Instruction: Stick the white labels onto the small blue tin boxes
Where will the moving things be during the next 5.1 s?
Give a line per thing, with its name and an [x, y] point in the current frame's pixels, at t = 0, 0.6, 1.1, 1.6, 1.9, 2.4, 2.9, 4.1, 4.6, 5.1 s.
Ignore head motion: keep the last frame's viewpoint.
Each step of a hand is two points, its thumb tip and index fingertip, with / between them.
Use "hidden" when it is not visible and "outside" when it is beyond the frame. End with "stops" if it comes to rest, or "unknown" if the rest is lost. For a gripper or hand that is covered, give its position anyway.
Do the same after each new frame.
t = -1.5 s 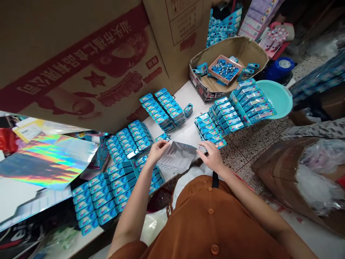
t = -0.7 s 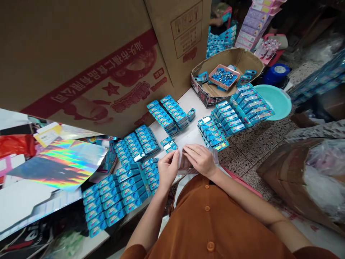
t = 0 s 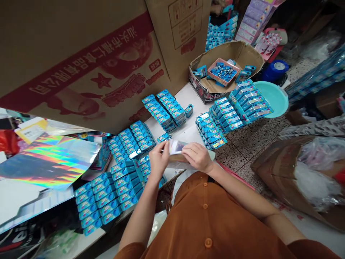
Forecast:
holographic label sheet: [178, 154] [169, 148] [169, 148] [169, 148] [169, 148] [169, 148] [169, 148] [177, 157] [181, 167] [182, 159]
small white label: [178, 147] [215, 142] [215, 141] [213, 137] [213, 138] [213, 138] [213, 139] hidden hidden hidden
left hand: [169, 144]/[171, 142] [192, 140]/[192, 138] [211, 141]/[211, 142] [210, 139]/[210, 140] [210, 140]/[210, 140] [210, 140]/[210, 140] [209, 140]/[208, 144] [169, 143]/[166, 147] [174, 155]/[172, 161] [174, 152]/[175, 156]
right hand: [184, 154]/[180, 154] [217, 142]/[215, 144] [221, 138]/[219, 139] [218, 135]/[217, 136] [218, 135]/[217, 136] [218, 135]/[218, 136] [217, 136]/[222, 134] [197, 147]/[195, 141] [185, 159]/[179, 151] [185, 158]/[179, 157]

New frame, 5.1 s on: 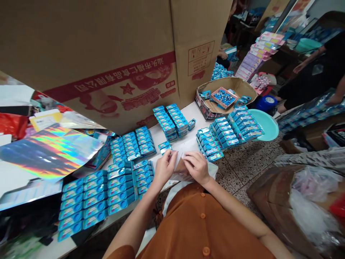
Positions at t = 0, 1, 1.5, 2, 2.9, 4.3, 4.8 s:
holographic label sheet: [181, 165] [168, 156] [168, 156] [168, 156] [168, 156] [184, 163] [179, 166]
left hand: [176, 154]/[176, 158] [205, 148]/[204, 149] [205, 146]/[203, 146] [205, 146]/[203, 147] [206, 149]/[204, 153] [183, 155]/[181, 155] [175, 155]/[179, 161]
right hand: [185, 161]/[180, 159] [212, 145]/[211, 145] [213, 143]/[213, 143] [212, 143]/[213, 144] [211, 144]/[217, 142] [190, 153]/[188, 154] [185, 159]/[180, 153]

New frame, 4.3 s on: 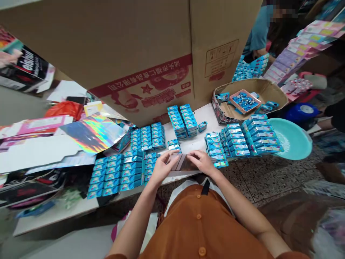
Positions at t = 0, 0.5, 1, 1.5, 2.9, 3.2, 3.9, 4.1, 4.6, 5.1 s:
holographic label sheet: [183, 163] [179, 166] [172, 166] [172, 157] hidden hidden [172, 155] stops
small white label: hidden hidden [169, 157] [208, 149] [211, 144] stops
left hand: [179, 157]/[179, 156] [173, 155]/[177, 161] [166, 149]/[169, 153] [186, 143]/[185, 138] [207, 143]/[207, 145] [208, 143]/[207, 145] [208, 144]/[206, 145] [207, 144]/[206, 145] [207, 145]/[206, 148] [206, 150]/[204, 150]
right hand: [188, 156]/[186, 157] [183, 161]/[178, 154] [175, 164]/[173, 163] [211, 149]/[211, 149] [215, 144]/[214, 143] [215, 145]/[214, 144] [215, 143]/[222, 145] stops

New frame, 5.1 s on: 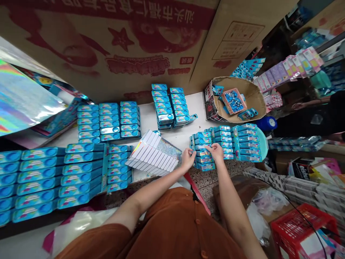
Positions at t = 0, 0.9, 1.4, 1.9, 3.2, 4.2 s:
holographic label sheet: [153, 155] [168, 168] [169, 157] [161, 174] [150, 150] [150, 150]
small white label: hidden hidden hidden hidden [203, 148] [202, 140]
left hand: [195, 151]/[193, 151] [167, 177]/[168, 167] unknown
right hand: [206, 145]/[212, 147] [186, 178]/[193, 165] [174, 184]/[180, 173] [183, 198]/[181, 195] [209, 149]/[207, 149] [206, 140]/[205, 141]

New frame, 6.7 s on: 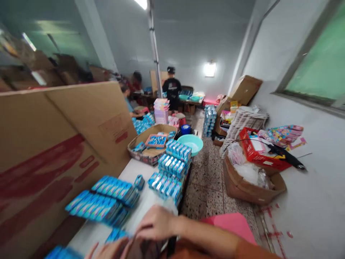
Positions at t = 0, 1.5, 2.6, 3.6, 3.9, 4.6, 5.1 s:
holographic label sheet: [144, 248] outside [114, 255] stops
small white label: hidden [138, 219] [150, 178] [151, 177] stops
left hand: [130, 237]/[135, 231] [129, 222]/[134, 226] [147, 179]/[148, 183] [146, 179]/[143, 183] [146, 179]/[143, 184] [148, 180]/[149, 186] unknown
right hand: [136, 236]/[137, 234] [147, 220]/[138, 224] [152, 174]/[152, 176] [154, 173]/[154, 174] [154, 173]/[154, 174] [154, 175]/[158, 170] [155, 170]/[158, 169]

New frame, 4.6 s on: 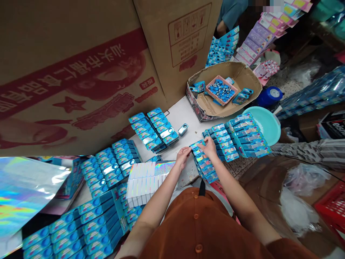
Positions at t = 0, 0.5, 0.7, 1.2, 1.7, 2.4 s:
holographic label sheet: [149, 182] [149, 182] [149, 182] [157, 188] [95, 217] hidden
right hand: [199, 144]/[204, 141] [204, 146]/[206, 144] [206, 153]/[208, 150] [195, 190]/[194, 185] [187, 197]/[187, 193] [176, 195]/[179, 186]

